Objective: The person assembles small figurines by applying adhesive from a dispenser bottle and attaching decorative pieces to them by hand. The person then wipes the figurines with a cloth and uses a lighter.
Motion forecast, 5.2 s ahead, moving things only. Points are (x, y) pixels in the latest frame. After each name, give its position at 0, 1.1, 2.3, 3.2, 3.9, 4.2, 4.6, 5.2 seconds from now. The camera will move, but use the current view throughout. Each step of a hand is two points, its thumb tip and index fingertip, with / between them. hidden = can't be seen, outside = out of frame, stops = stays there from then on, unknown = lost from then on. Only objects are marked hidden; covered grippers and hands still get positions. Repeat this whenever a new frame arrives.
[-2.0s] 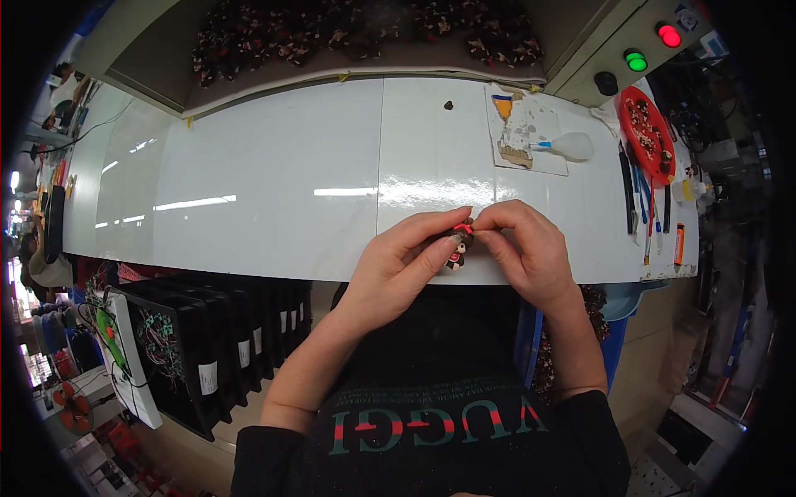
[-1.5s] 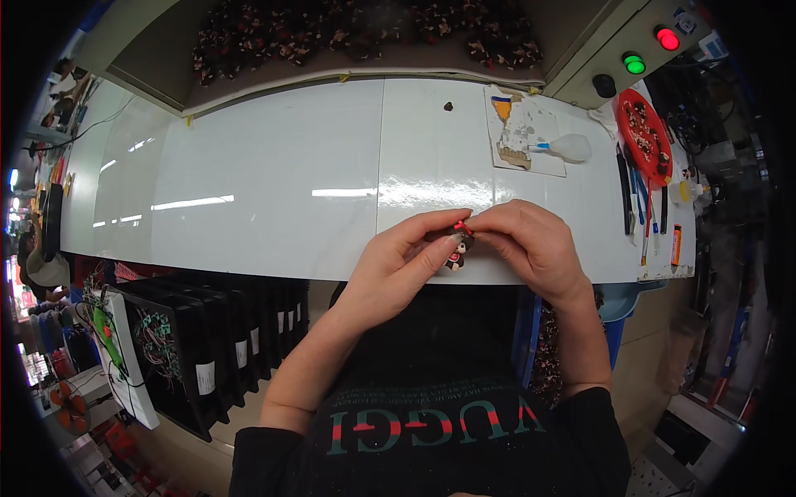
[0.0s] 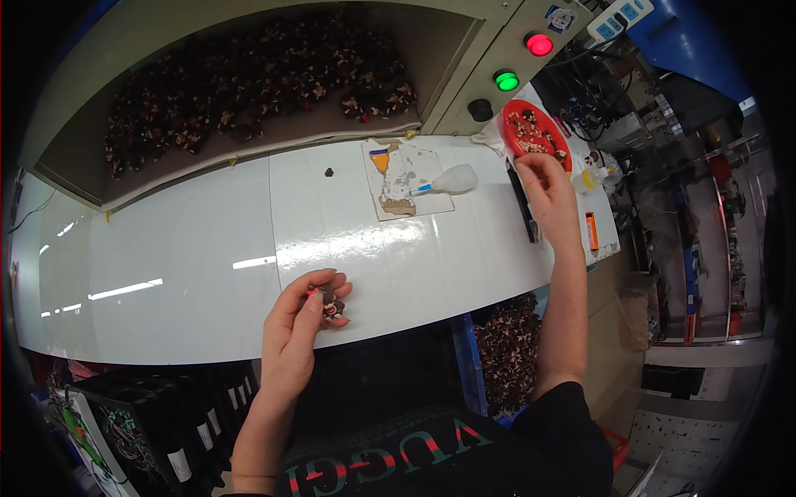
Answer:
translucent glue bottle with blue tip: (453, 181) (443, 284) (423, 295) (447, 191) stops
right hand: (523, 168)/(522, 163) (411, 315)/(419, 274) (396, 319)/(411, 287) (451, 190)/(446, 181) (362, 296)/(359, 285) (358, 302)/(354, 292) stops

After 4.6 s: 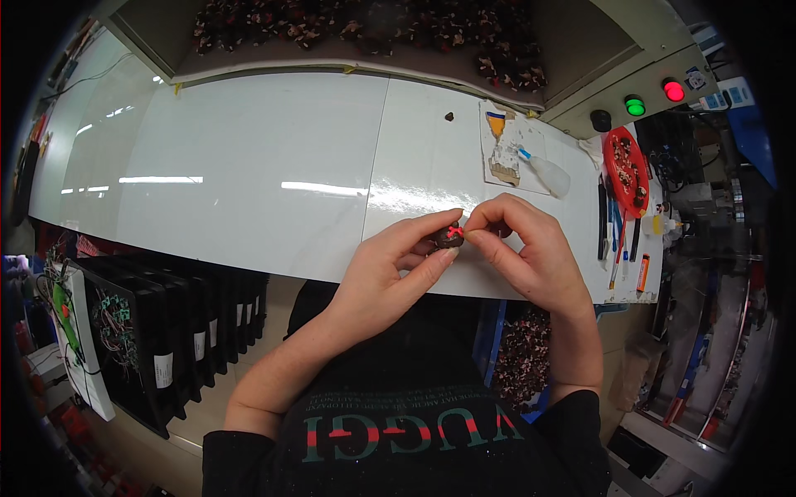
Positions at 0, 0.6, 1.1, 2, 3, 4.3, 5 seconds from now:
small brown figurine with red bow: (450, 236) (446, 238) (444, 239) (453, 250) (462, 246) (466, 243) (460, 247)
left hand: (448, 258)/(454, 215) (444, 257)/(450, 215) (443, 259)/(451, 216) (451, 265)/(467, 229) (463, 265)/(474, 227) (465, 261)/(472, 226) (464, 266)/(463, 232)
right hand: (476, 239)/(477, 227) (473, 240)/(472, 230) (475, 242)/(474, 232) (476, 249)/(481, 242) (483, 246)/(485, 237) (483, 242)/(488, 234) (488, 253)/(488, 235)

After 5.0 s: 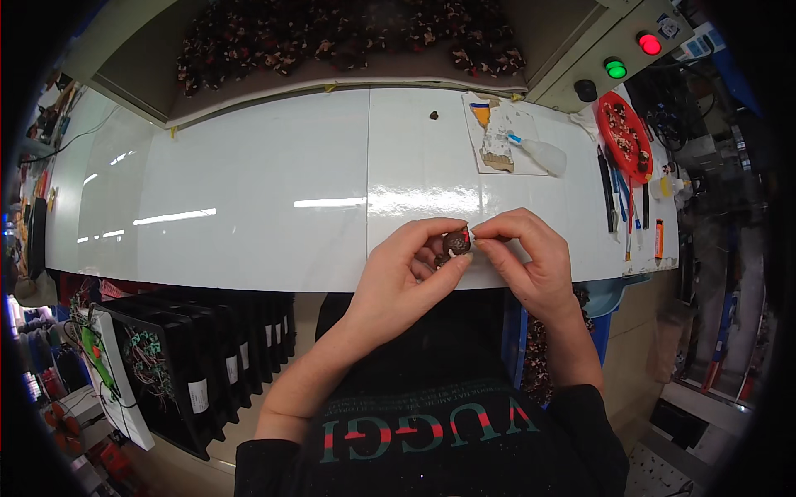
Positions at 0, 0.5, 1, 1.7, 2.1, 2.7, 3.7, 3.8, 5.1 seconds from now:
small brown figurine with red bow: (455, 245) (448, 250) (447, 244) (455, 229) (454, 227) (456, 231) (444, 230) (441, 230) (404, 233)
translucent glue bottle with blue tip: (544, 155) (544, 155) (544, 155) (544, 155) (544, 155) (544, 155) (544, 155) (544, 155) (497, 231)
left hand: (461, 263)/(457, 229) (454, 265)/(454, 231) (451, 261)/(452, 225) (433, 215)/(450, 190) (432, 215)/(449, 190) (433, 218)/(453, 192) (424, 220)/(439, 198) (421, 220)/(436, 197) (388, 225)/(415, 202)
right hand: (483, 246)/(480, 229) (471, 250)/(469, 236) (469, 245)/(469, 232) (454, 256)/(469, 234) (456, 254)/(474, 232) (460, 256)/(480, 233) (553, 163)/(560, 142) (558, 149)/(564, 130) (472, 256)/(486, 217)

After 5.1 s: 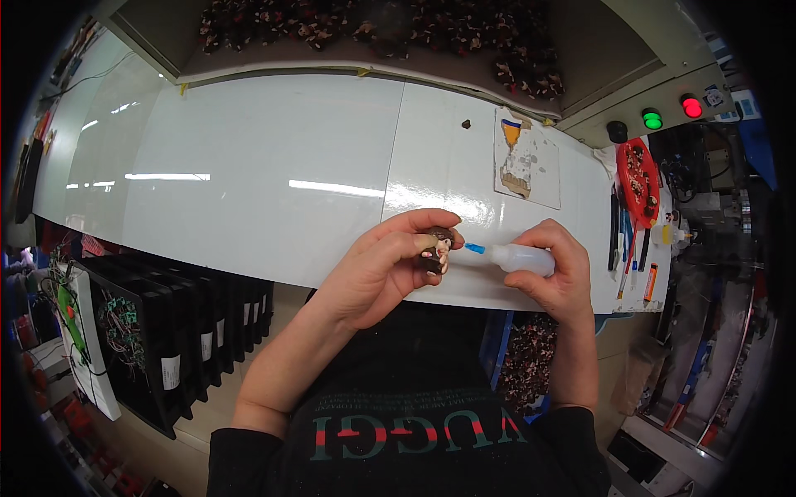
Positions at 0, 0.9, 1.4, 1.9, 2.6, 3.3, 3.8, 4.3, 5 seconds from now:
small brown figurine with red bow: (437, 250) (440, 253) (454, 257) (479, 259) (472, 260) (475, 266) (474, 264) (478, 271) (482, 269)
translucent glue bottle with blue tip: (520, 258) (523, 261) (551, 181) stops
left hand: (423, 239)/(452, 218) (427, 242)/(450, 218) (450, 266)/(461, 218) (479, 273)/(481, 226) (474, 279)/(475, 228) (489, 297)/(472, 225) (482, 287)/(469, 235) (489, 293)/(478, 247) (491, 304)/(475, 247)
right hand: (497, 283)/(518, 246) (502, 286)/(530, 257) (567, 201)/(579, 178) (477, 266)/(485, 236) (471, 266)/(477, 240) (474, 269)/(479, 241) (469, 269)/(479, 243) (469, 283)/(496, 261) (472, 281)/(499, 260)

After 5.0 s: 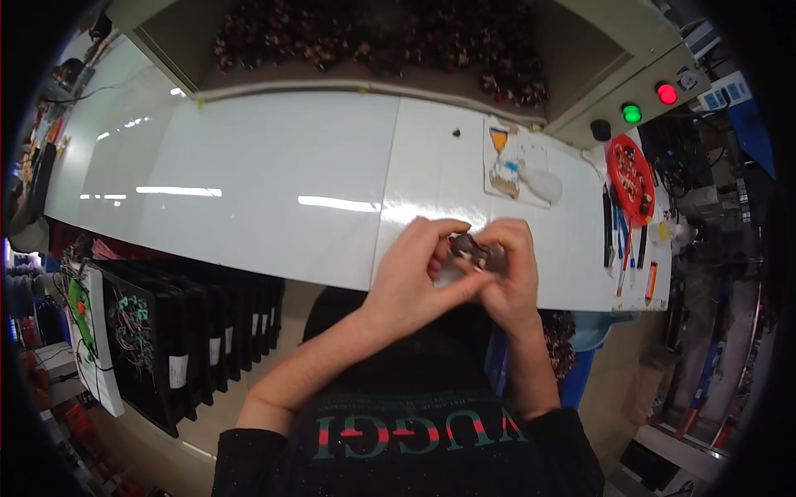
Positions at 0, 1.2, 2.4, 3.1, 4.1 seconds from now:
left hand: (478, 281)/(461, 230) (526, 42)/(534, 27) (519, 268)/(511, 217) (522, 270)/(501, 229) (512, 248)/(512, 215)
right hand: (462, 264)/(483, 241) (556, 248)/(559, 242) (518, 251)/(526, 228) (505, 259)/(511, 231) (517, 251)/(528, 230)

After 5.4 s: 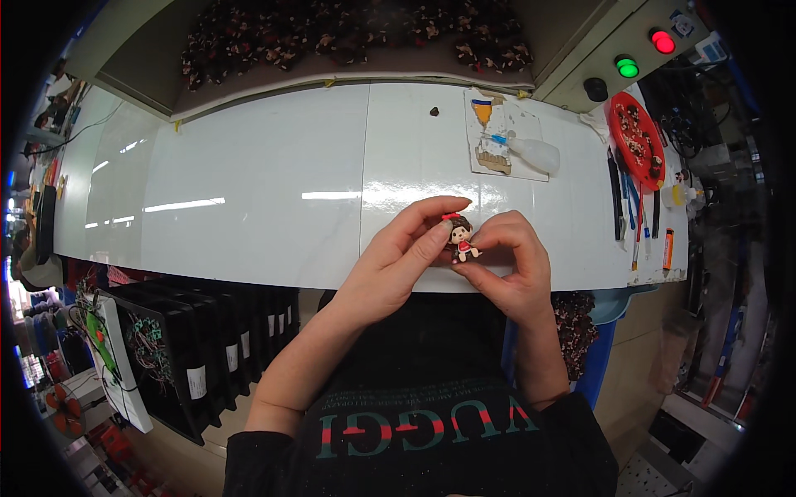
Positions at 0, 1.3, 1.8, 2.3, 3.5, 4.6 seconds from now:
small brown figurine with red bow: (461, 239) (444, 251) (450, 249) (431, 252) (437, 254) (435, 263)
translucent glue bottle with blue tip: (536, 154) (536, 154) (536, 154) (535, 155) (542, 260) (537, 149)
left hand: (442, 226)/(463, 204) (423, 257)/(442, 216) (455, 271)/(455, 214) (452, 278)/(444, 223) (451, 286)/(447, 229) (452, 285)/(449, 238)
right hand: (456, 267)/(475, 241) (443, 259)/(452, 245) (447, 270)/(467, 249) (540, 155)/(548, 132) (492, 290)/(514, 249) (525, 161)/(526, 141)

